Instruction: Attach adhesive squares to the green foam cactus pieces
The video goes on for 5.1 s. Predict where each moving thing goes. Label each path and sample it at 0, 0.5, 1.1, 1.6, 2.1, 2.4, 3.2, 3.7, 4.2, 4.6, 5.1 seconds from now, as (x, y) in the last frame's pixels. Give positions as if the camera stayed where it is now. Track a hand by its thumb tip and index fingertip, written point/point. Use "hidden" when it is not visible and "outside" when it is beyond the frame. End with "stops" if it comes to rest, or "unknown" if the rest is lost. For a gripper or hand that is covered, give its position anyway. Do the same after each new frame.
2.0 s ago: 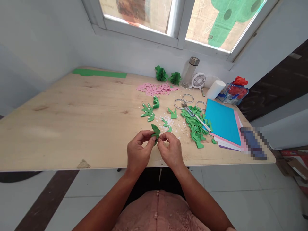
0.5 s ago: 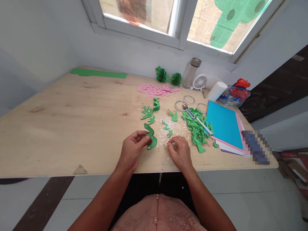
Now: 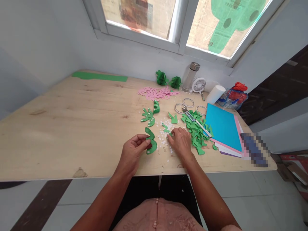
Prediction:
layered green foam cactus: (152, 141) (152, 141) (155, 140) (157, 139) (159, 139) (158, 144) (159, 145) (159, 144) (155, 138) (160, 141) (159, 141)
single green foam cactus piece: (167, 129) (167, 129) (164, 133) (173, 129) (167, 135) (161, 140) (161, 138) (161, 138) (166, 136) (164, 140) (165, 141)
left hand: (153, 141)/(149, 139) (153, 141)/(149, 139) (156, 140)/(151, 138) (158, 139)/(154, 137) (160, 138)/(156, 137) (161, 140)/(157, 137) (162, 141)/(159, 137) (161, 142)/(159, 138) (156, 137)/(154, 134) (161, 140)/(159, 134) (160, 140)/(158, 134)
right hand: (169, 136)/(171, 135) (169, 135)/(171, 134) (170, 136)/(170, 136) (174, 132)/(172, 128) (171, 139)/(170, 133) (165, 145)/(164, 140) (166, 143)/(165, 140) (167, 142)/(166, 139) (171, 141)/(171, 138) (169, 142)/(167, 139) (170, 140)/(165, 137)

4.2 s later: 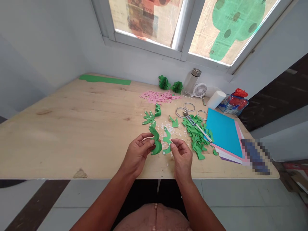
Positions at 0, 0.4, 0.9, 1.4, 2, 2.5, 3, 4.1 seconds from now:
layered green foam cactus: (156, 141) (161, 145) (160, 144) (162, 146) (160, 147) (158, 147) (160, 152) (160, 153)
single green foam cactus piece: (167, 139) (165, 143) (164, 144) (166, 146) (165, 147) (175, 143) (163, 146) (162, 148)
left hand: (158, 140)/(155, 137) (163, 143)/(160, 137) (161, 143)/(159, 137) (163, 146)/(160, 139) (161, 146)/(157, 141) (160, 147)/(157, 143) (162, 148)/(160, 144) (160, 146)/(162, 145)
right hand: (172, 144)/(171, 141) (169, 145)/(168, 143) (171, 144)/(166, 141) (168, 147)/(168, 144) (173, 143)/(171, 138) (175, 140)/(176, 144) (165, 145)/(164, 150) (166, 145)/(165, 150)

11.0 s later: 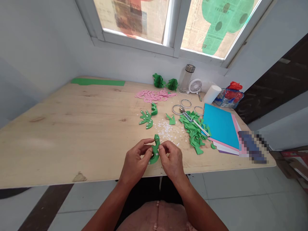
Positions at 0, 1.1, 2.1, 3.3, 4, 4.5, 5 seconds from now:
layered green foam cactus: (155, 150) (155, 151) (154, 150) (154, 150) (150, 156) (149, 161) (155, 166)
left hand: (153, 148)/(155, 142) (154, 149)/(155, 143) (150, 145)/(149, 141) (151, 143)/(152, 143) (150, 146)/(150, 139) (151, 146)/(152, 139) (150, 145)/(156, 142)
right hand: (161, 147)/(160, 153) (160, 148)/(158, 150) (161, 147)/(157, 149) (160, 149)/(157, 151) (156, 155)/(154, 157) (155, 158)/(153, 160) (158, 156)/(155, 159)

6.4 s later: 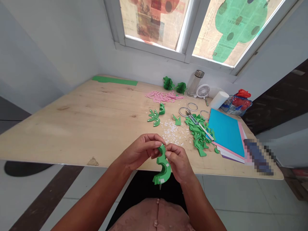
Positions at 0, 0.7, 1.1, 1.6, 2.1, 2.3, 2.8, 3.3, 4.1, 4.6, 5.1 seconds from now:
layered green foam cactus: (163, 165) (159, 161) (159, 163) (160, 159) (162, 157) (163, 154) (164, 153) (162, 153) (161, 149) (162, 150) (163, 151)
left hand: (163, 144)/(163, 145) (166, 147)/(164, 146) (164, 148)/(162, 149) (165, 146)/(164, 147) (164, 145)/(166, 140) (160, 145)/(162, 142) (164, 155)/(164, 149) (162, 154)/(162, 148) (161, 149)/(160, 143) (162, 151)/(162, 146) (163, 152)/(163, 147)
right hand: (164, 153)/(162, 156) (163, 152)/(162, 157) (162, 154)/(162, 158) (164, 152)/(162, 157) (165, 150)/(164, 154) (167, 148)/(166, 152) (167, 148)/(167, 151) (167, 147)/(166, 150) (168, 156)/(167, 147) (166, 157)/(162, 156) (169, 149)/(166, 151)

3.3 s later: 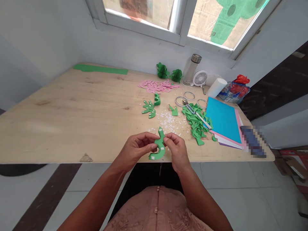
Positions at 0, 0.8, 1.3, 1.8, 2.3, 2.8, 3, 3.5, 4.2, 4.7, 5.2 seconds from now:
layered green foam cactus: (159, 145) (158, 141) (158, 143) (159, 144) (160, 142) (160, 140) (159, 139) (158, 137) (161, 139) (161, 140) (161, 141)
left hand: (158, 147)/(159, 140) (158, 141)/(156, 135) (159, 143)/(159, 138) (159, 144)/(159, 139) (160, 144)/(160, 138) (161, 142)/(159, 136) (160, 140)/(159, 135) (159, 140)/(157, 133) (161, 142)/(160, 137) (159, 138)/(158, 136) (158, 142)/(158, 141)
right hand: (164, 139)/(163, 142) (166, 148)/(163, 139) (163, 149)/(158, 148) (166, 141)/(163, 143) (167, 139)/(163, 141) (167, 139)/(163, 141) (166, 140)/(162, 142) (168, 144)/(162, 141) (163, 142)/(163, 144) (162, 143)/(163, 146) (161, 149)/(159, 149)

